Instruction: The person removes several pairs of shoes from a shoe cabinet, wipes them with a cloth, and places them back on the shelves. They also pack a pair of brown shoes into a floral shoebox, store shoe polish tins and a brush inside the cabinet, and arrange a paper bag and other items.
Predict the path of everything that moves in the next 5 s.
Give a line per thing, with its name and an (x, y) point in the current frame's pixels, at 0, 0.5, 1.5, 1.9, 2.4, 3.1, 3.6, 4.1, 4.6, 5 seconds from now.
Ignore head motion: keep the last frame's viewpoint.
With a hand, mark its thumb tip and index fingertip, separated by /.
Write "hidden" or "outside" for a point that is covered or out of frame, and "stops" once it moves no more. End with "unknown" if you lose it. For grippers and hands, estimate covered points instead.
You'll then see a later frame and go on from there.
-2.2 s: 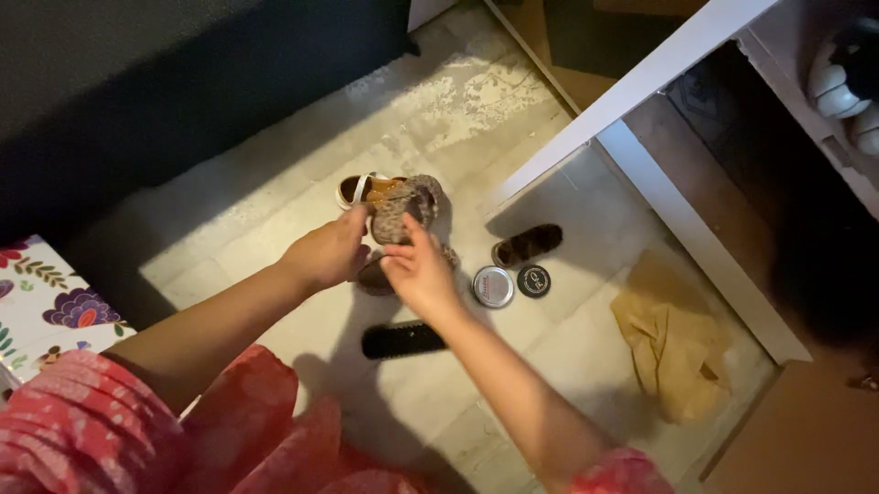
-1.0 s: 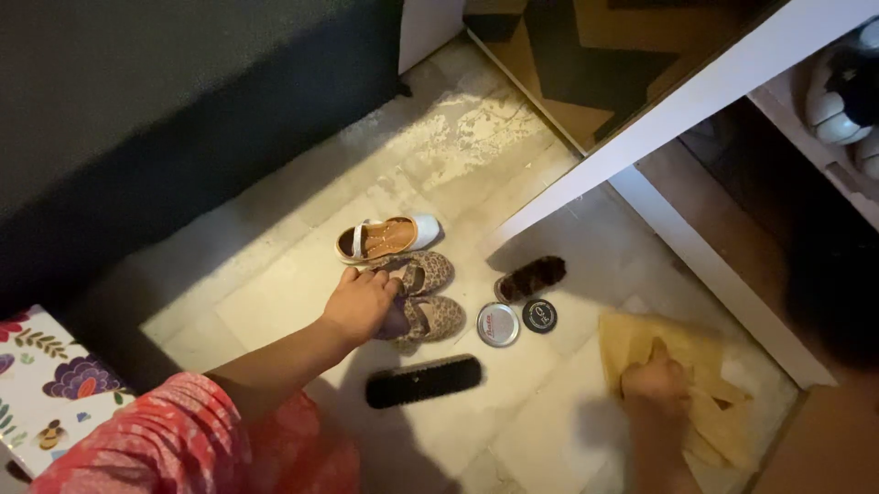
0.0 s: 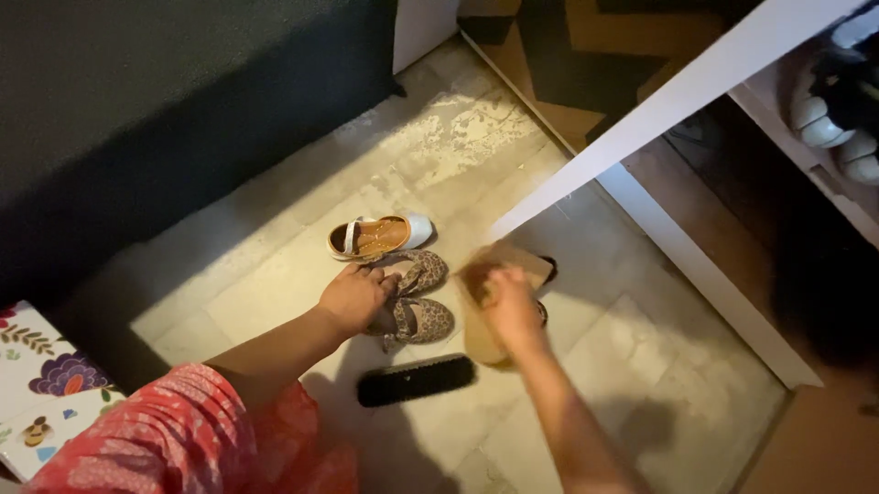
leopard-print child's shoe: (412, 270) (413, 259) (481, 253) (623, 186) (671, 204) (723, 195) (661, 208) (671, 202) (697, 173) (697, 173)
leopard-print child's shoe: (415, 321) (400, 307) (481, 304) (601, 247) (693, 246) (730, 220) (673, 227) (684, 216) (714, 205) (714, 205)
yellow cloth bag: (497, 302) (478, 285) (551, 284) (585, 318) (585, 318) (585, 318) (564, 337) (577, 341) (552, 307) (552, 307)
left hand: (370, 310)/(393, 275) (384, 298)/(401, 276) (440, 289)/(447, 279) (574, 226)/(572, 217) (632, 237)/(649, 163) (668, 281)/(705, 222) (564, 362)/(570, 355) (572, 361)/(580, 352) (510, 293)/(534, 281) (341, 253)/(369, 238)
right hand: (491, 289)/(485, 279) (475, 312)/(461, 294) (574, 287)/(580, 248) (651, 217)/(668, 198) (633, 272)/(644, 229) (687, 256)/(684, 243) (674, 232)/(673, 221) (660, 220)/(686, 211) (566, 227)/(580, 213) (406, 280)/(392, 268)

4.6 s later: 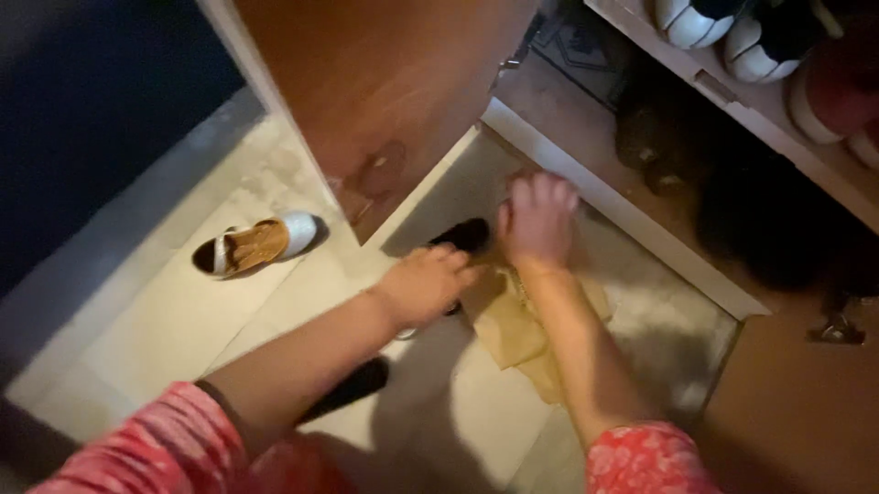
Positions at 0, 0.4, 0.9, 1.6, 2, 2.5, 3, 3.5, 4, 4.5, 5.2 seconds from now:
floral shoebox: hidden outside outside outside (60, 336) (40, 311) (18, 297) stops
brown loafer: hidden hidden hidden hidden hidden hidden hidden (56, 338) (56, 338) (83, 337) (65, 293)
brown loafer: hidden hidden hidden hidden hidden hidden hidden (0, 308) (0, 308) (0, 308) (57, 304)
left hand: (449, 291)/(475, 273) (247, 276)/(280, 253) (62, 345)/(67, 277) outside outside outside outside (14, 412)/(37, 362) (27, 350)/(37, 319) (68, 350)/(67, 311) (41, 350)/(44, 336)
right hand: (505, 207)/(517, 191) (323, 297)/(304, 287) (110, 318)/(62, 298) outside (87, 309)/(71, 269) (101, 239)/(171, 190) (126, 289)/(127, 243) (100, 417)/(65, 419) (123, 373)/(108, 333) (135, 344)/(113, 307) (169, 283)/(141, 196)

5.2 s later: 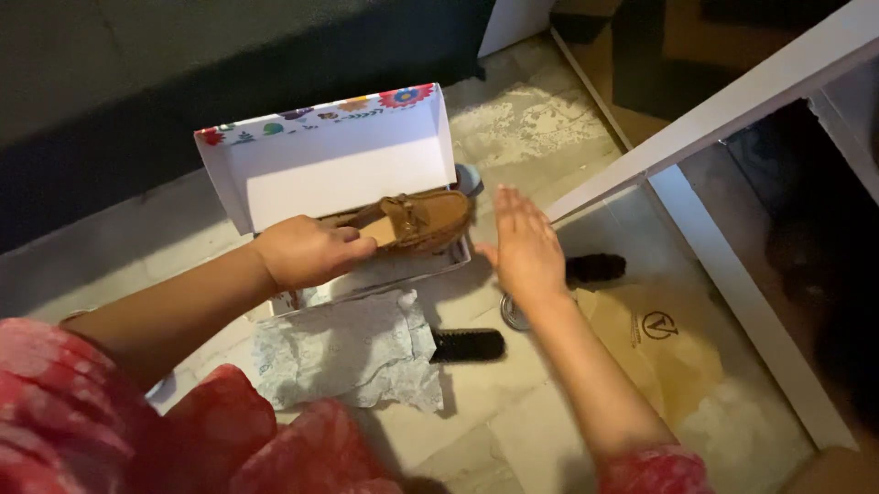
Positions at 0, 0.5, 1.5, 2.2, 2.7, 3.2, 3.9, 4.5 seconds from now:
yellow cloth bag: (652, 350) (652, 350) (652, 350) (539, 302) (633, 345) (698, 397) stops
floral shoebox: (350, 226) (350, 226) (350, 226) (350, 226) (350, 226) (350, 226) (345, 280) (373, 167)
brown loafer: (391, 229) (367, 286) (522, 371) (505, 381) (520, 364) (536, 362) (313, 225) (325, 191)
brown loafer: (368, 235) (375, 242) (509, 308) (453, 301) (453, 301) (534, 296) (550, 323) (550, 323)
left hand: (348, 263)/(354, 255) (326, 309)/(324, 293) (481, 374)/(494, 375) (478, 382)/(499, 366) (499, 361)/(508, 349) (503, 361)/(506, 349) (266, 219)/(277, 229) (120, 61)/(174, 61)
right hand: (463, 249)/(486, 183) (428, 259)/(426, 218) (572, 335)/(577, 296) (518, 328)/(499, 315) (630, 337)/(615, 323) (595, 336)/(587, 291) (424, 287)/(400, 228) (474, 230)/(455, 208)

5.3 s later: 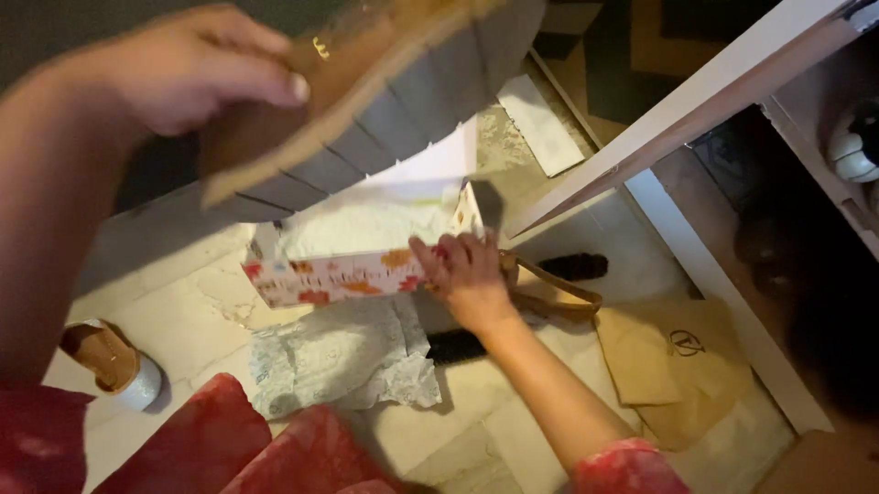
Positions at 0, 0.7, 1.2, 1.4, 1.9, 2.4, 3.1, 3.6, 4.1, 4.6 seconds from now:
floral shoebox: (368, 236) (354, 230) (352, 229) (354, 226) (343, 221) stops
brown loafer: (371, 96) (365, 240) (365, 248) (370, 249) (359, 239) (348, 227) (357, 197) (361, 192) (352, 189) (358, 224)
brown loafer: (543, 288) (543, 288) (543, 288) (543, 288) (528, 278) (541, 251) (430, 229) (418, 230) (413, 211) (424, 157)
left hand: (309, 95)/(327, 106) (348, 256)/(343, 238) (347, 260)/(347, 248) (350, 262)/(348, 249) (343, 259)/(344, 248) (329, 237)/(331, 226) (341, 253)/(342, 188) (323, 251)/(345, 182) (329, 253)/(344, 184) (347, 267)/(350, 204)
right hand: (427, 280)/(414, 238) (428, 294)/(409, 264) (459, 250)/(457, 232) (453, 259)/(456, 243) (476, 294)/(484, 275) (545, 260)/(541, 252) (433, 272)/(426, 268) (425, 271)/(418, 260) (484, 189)/(503, 150) (413, 184)/(392, 115)

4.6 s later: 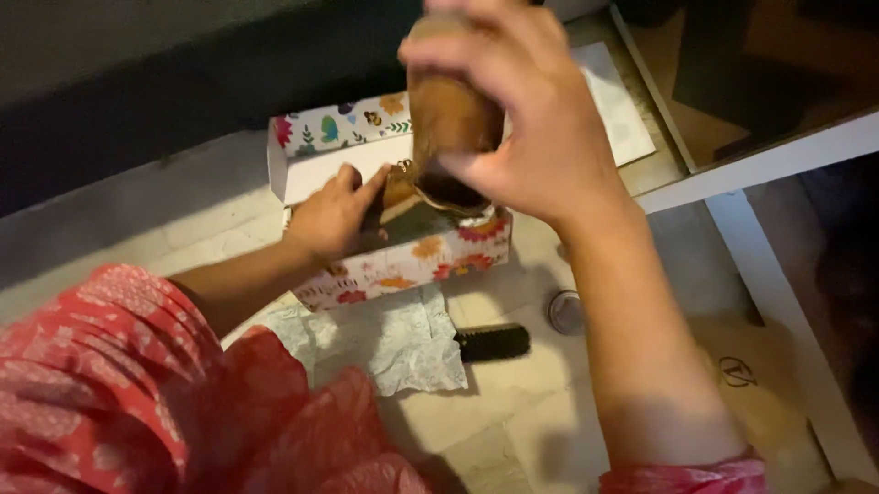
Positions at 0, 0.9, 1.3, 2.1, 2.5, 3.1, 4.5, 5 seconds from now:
brown loafer: (391, 195) (364, 219) (390, 197) (377, 208) (368, 226) (377, 220) (369, 201) (369, 216)
brown loafer: (453, 117) (384, 211) (351, 251) (351, 279) (425, 211) (449, 234) (386, 254) (383, 263)
left hand: (380, 239)/(384, 173) (331, 259)/(340, 237) (320, 265)/(328, 245) (311, 263)/(307, 251) (311, 257)/(315, 209) (316, 263)/(319, 213) (313, 264)/(329, 223) (344, 278)/(342, 225)
right hand: (444, 151)/(420, 68) (357, 214)/(331, 198) (402, 264)/(351, 201) (387, 262)/(330, 232) (431, 224)/(441, 180) (457, 254)/(456, 226) (443, 259)/(437, 220) (431, 232)/(408, 197)

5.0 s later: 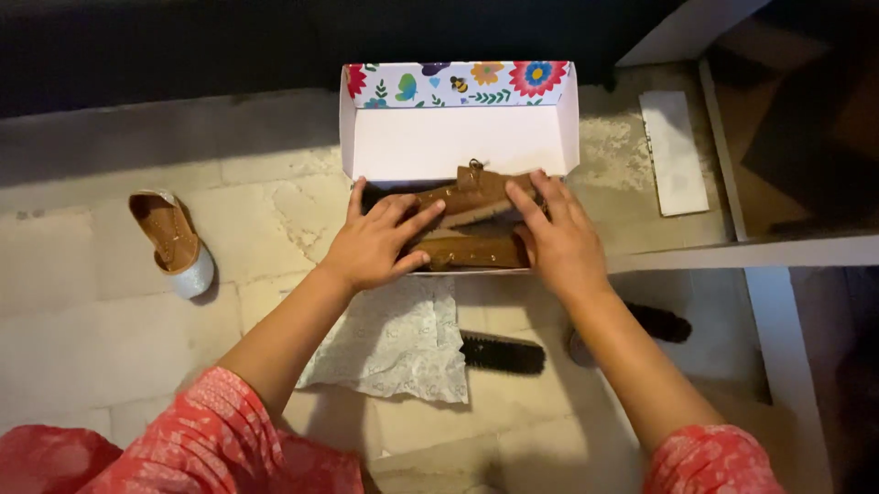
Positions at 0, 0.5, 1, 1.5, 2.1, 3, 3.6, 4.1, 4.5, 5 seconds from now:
floral shoebox: (457, 178) (457, 178) (457, 178) (453, 187) (464, 230) (501, 295) (739, 454) (859, 375) outside (867, 267)
left hand: (428, 256)/(439, 204) (424, 255)/(439, 217) (428, 257)/(446, 214) (327, 174)/(322, 158) (365, 206)/(363, 178) (403, 219)/(421, 195) (692, 323)/(678, 314) (830, 414)/(798, 343) (867, 389)/(869, 319) (811, 342)/(814, 293)
right hand: (523, 232)/(515, 194) (509, 242)/(508, 207) (481, 244)/(491, 211) (575, 173)/(588, 153) (589, 220)/(584, 199) (627, 350)/(610, 301) outside (855, 482)/(805, 430) (875, 424)/(845, 379) (873, 298)/(878, 309)

